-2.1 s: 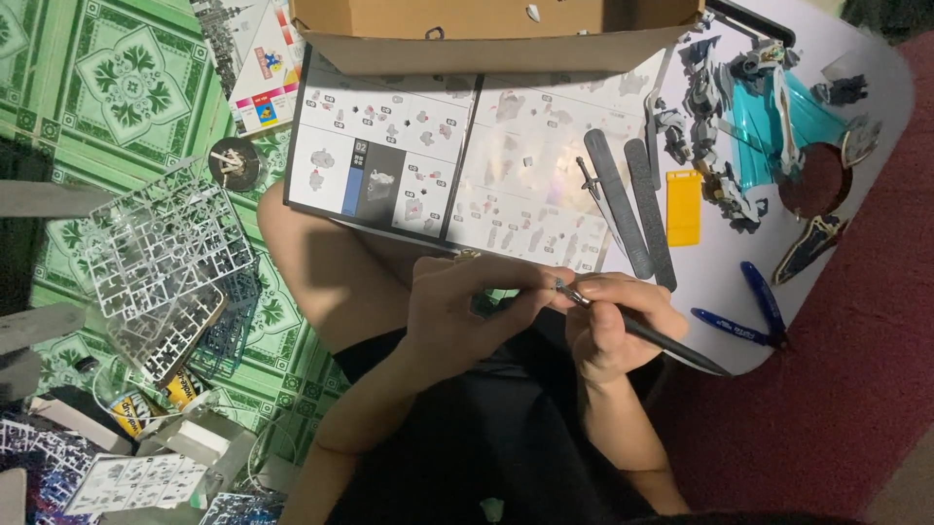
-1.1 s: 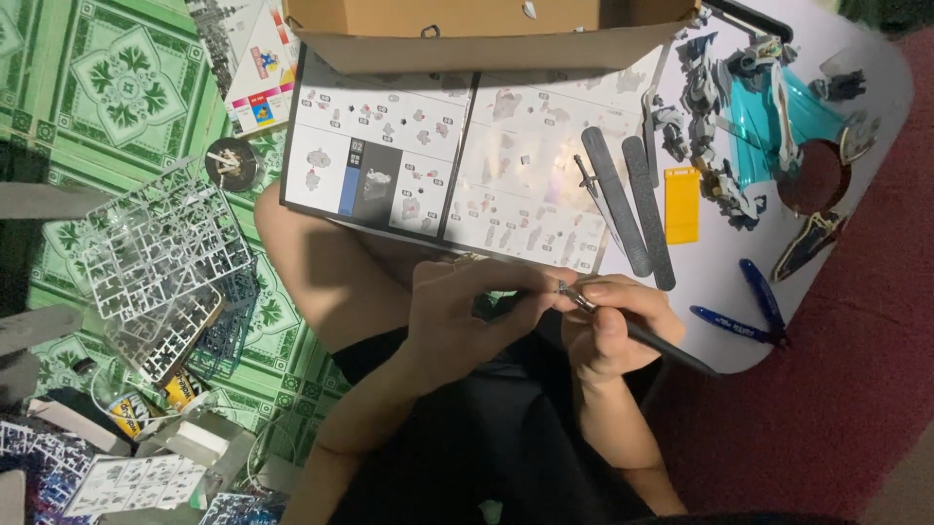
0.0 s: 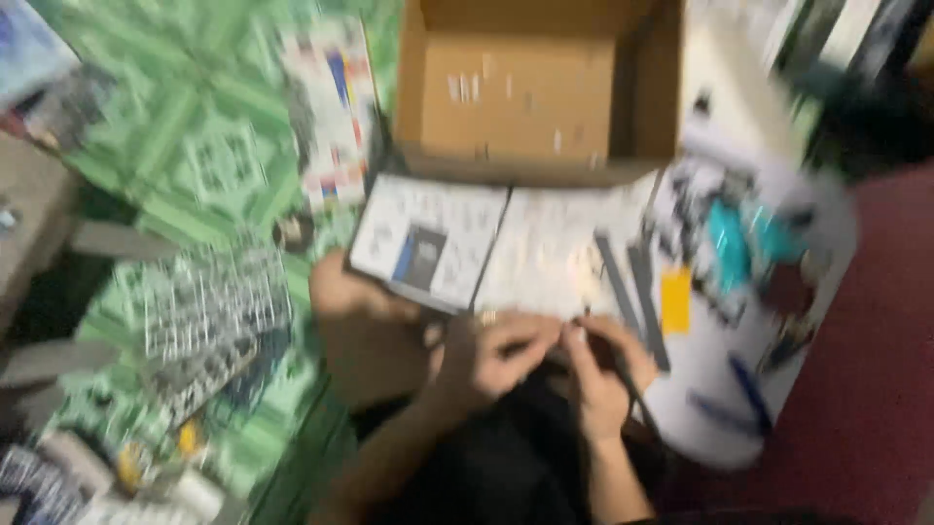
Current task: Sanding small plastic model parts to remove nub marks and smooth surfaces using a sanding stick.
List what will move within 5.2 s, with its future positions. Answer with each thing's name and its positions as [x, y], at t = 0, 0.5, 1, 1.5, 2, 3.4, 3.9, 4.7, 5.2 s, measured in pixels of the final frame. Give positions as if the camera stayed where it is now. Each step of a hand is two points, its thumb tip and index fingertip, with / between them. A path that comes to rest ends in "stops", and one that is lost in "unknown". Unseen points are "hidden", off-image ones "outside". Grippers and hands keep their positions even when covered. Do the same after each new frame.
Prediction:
black hobby knife: [623, 376] [622, 386] [638, 407] [649, 404] [646, 414] [641, 418] [638, 415] [637, 431] [633, 436]
tiny grey plastic model part: [563, 328] [562, 347] [572, 362] [586, 365] [579, 378] stops
left hand: [549, 354]/[552, 341] [552, 349]/[553, 341] [569, 361]/[572, 359] [581, 371]/[583, 355] [574, 378]/[573, 367] [561, 384]/[562, 376] [565, 388]/[564, 370] [561, 381]/[567, 371] [561, 399]/[562, 378]
right hand: [566, 346]/[580, 334] [578, 343]/[575, 331] [581, 364]/[581, 356] [583, 369]/[591, 365] [624, 386]/[614, 367] [610, 395]/[617, 380] [587, 396]/[612, 380] [624, 417]/[621, 395] [604, 419]/[601, 400]

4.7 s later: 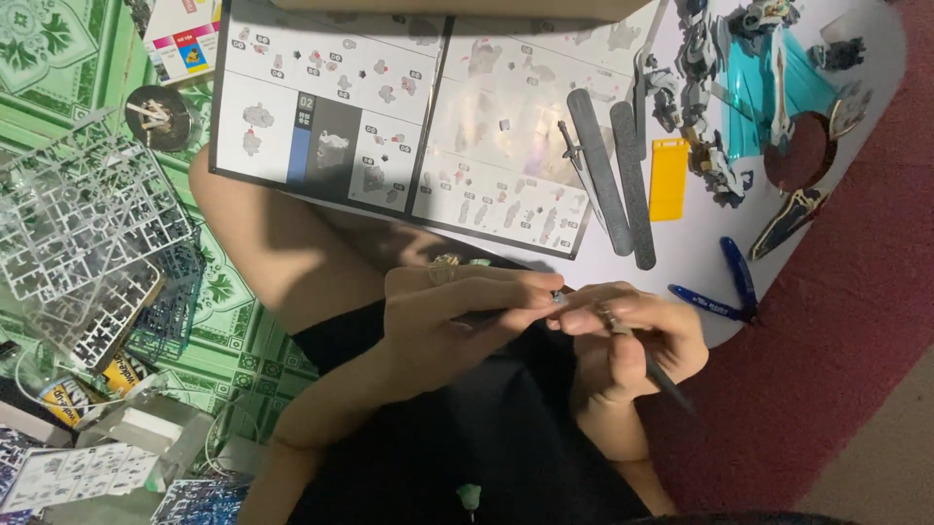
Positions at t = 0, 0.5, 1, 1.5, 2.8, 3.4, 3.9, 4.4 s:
tiny grey plastic model part: [559, 298] [559, 310] [561, 314] [563, 317] [564, 326] [562, 320] stops
left hand: [541, 309]/[549, 295] [542, 332]/[542, 314] [539, 336]/[549, 316] [541, 337]/[550, 321] [544, 343]/[551, 320] [543, 340]/[549, 319] stops
right hand: [625, 341]/[620, 309] [598, 346]/[594, 318] [592, 343]/[587, 315] [592, 343]/[589, 321] [584, 345]/[586, 321] [579, 341]/[582, 316] stops

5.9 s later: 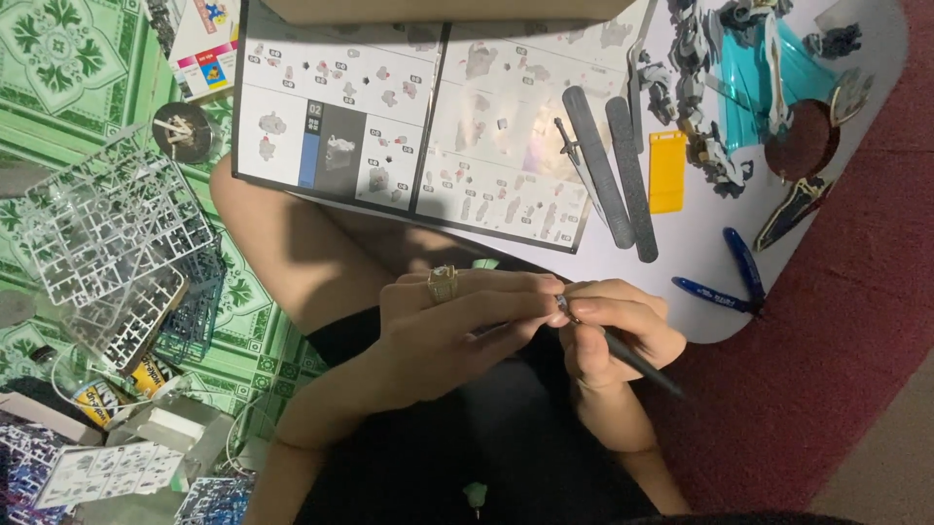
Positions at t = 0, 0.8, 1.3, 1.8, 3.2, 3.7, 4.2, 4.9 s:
black hobby knife: [623, 351] [621, 341] [654, 186] hidden [636, 177] stops
tiny grey plastic model part: [560, 302] [554, 301] [475, 247] [491, 223] [524, 252] [528, 267] stops
tiny white plastic armor piece: [502, 121] [502, 121] [502, 121] [502, 121] [519, 253] [520, 266] [516, 270] [515, 277]
left hand: [543, 321]/[549, 303] [538, 309]/[542, 295] [467, 254]/[464, 240] [486, 232]/[480, 215] [508, 255]/[510, 250] [516, 280]/[511, 270] [513, 279]/[515, 263] [520, 277]/[520, 270]
right hand: [579, 327]/[583, 308] [589, 329]/[574, 309] [648, 161]/[646, 134] [575, 178]/[565, 158] [538, 259]/[530, 247] [536, 274]/[541, 255] [527, 274]/[542, 264] [529, 271]/[546, 263]

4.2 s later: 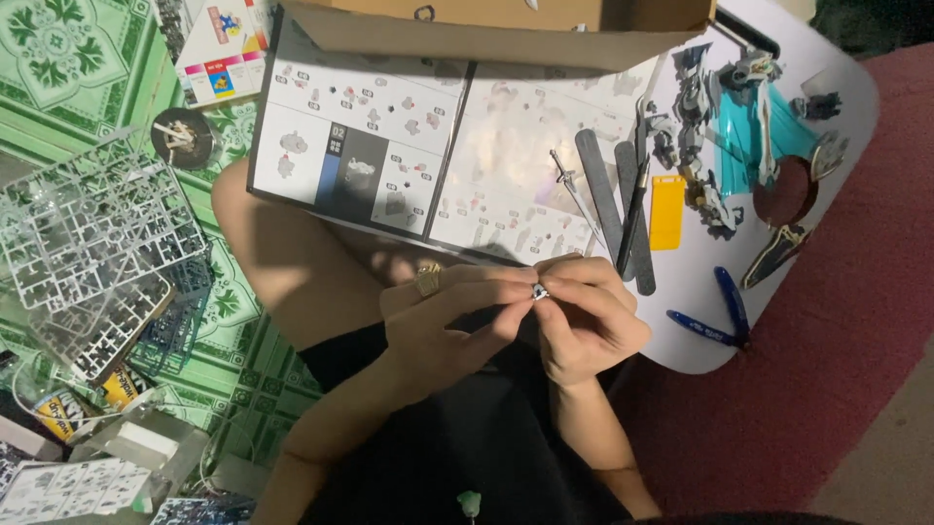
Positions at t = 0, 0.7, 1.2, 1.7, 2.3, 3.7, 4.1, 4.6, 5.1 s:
black hobby knife: [635, 214] [635, 214] [635, 214] [635, 214] [635, 214] [635, 214] [635, 214] [635, 214] [660, 167]
tiny grey plastic model part: [537, 290] [541, 292] [534, 289] [533, 290] [538, 299] [530, 251] [513, 248] [496, 244] [487, 240]
tiny white plastic armor piece: [540, 292] [541, 298] [534, 293] [533, 298] [538, 309] [528, 264] [513, 257] [496, 249] [487, 247]
left hand: [528, 300]/[534, 285] [538, 298]/[539, 292] [525, 301]/[530, 291] [524, 300]/[529, 295] [529, 308]/[538, 297] [520, 276]/[521, 259] [510, 267]/[517, 250] [485, 232]/[494, 234] [489, 251]/[491, 226]
right hand: [535, 295]/[550, 286] [539, 292]/[554, 286] [539, 283]/[544, 282] [534, 287]/[542, 285] [539, 295]/[546, 289] [538, 259]/[530, 252] [522, 267]/[531, 257] [605, 182]/[630, 174] [653, 202]/[649, 171]

